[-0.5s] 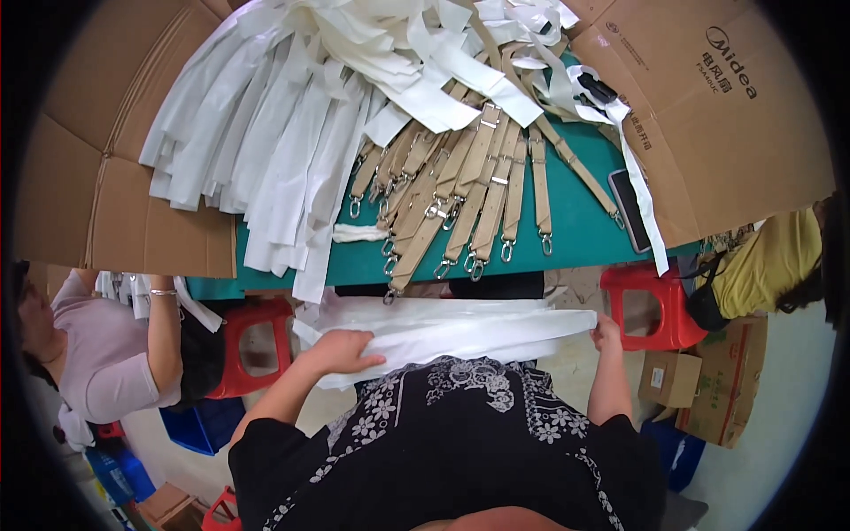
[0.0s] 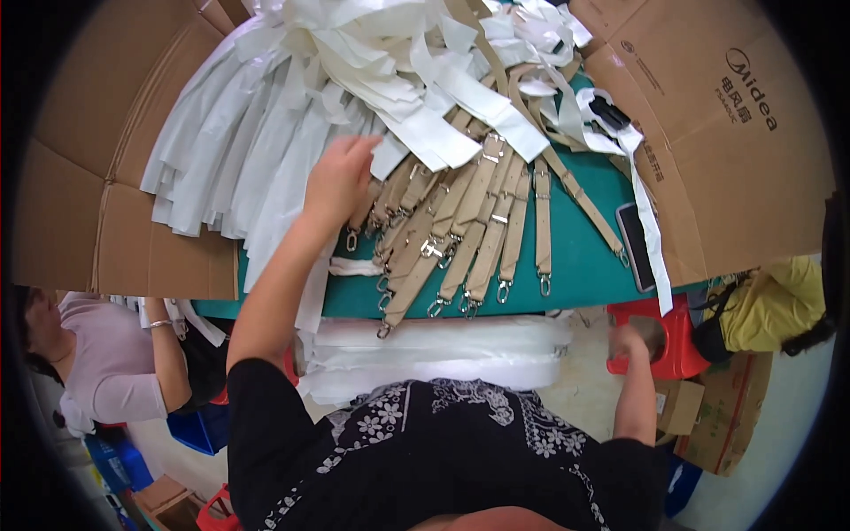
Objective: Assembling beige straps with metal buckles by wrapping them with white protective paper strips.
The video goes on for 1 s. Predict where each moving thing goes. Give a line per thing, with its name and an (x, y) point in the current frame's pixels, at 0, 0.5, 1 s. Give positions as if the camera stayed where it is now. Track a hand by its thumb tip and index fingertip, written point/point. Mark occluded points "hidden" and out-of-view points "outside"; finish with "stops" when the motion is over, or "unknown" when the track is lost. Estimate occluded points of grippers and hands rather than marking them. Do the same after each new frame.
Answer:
loose bunch of white paper strips: (396, 104) (420, 101) (442, 136)
left hand: (365, 169)/(374, 148) (395, 95)/(393, 97) (499, 154)/(498, 149)
right hand: (607, 334)/(612, 343) (507, 168)/(509, 152) (435, 146)/(470, 130)

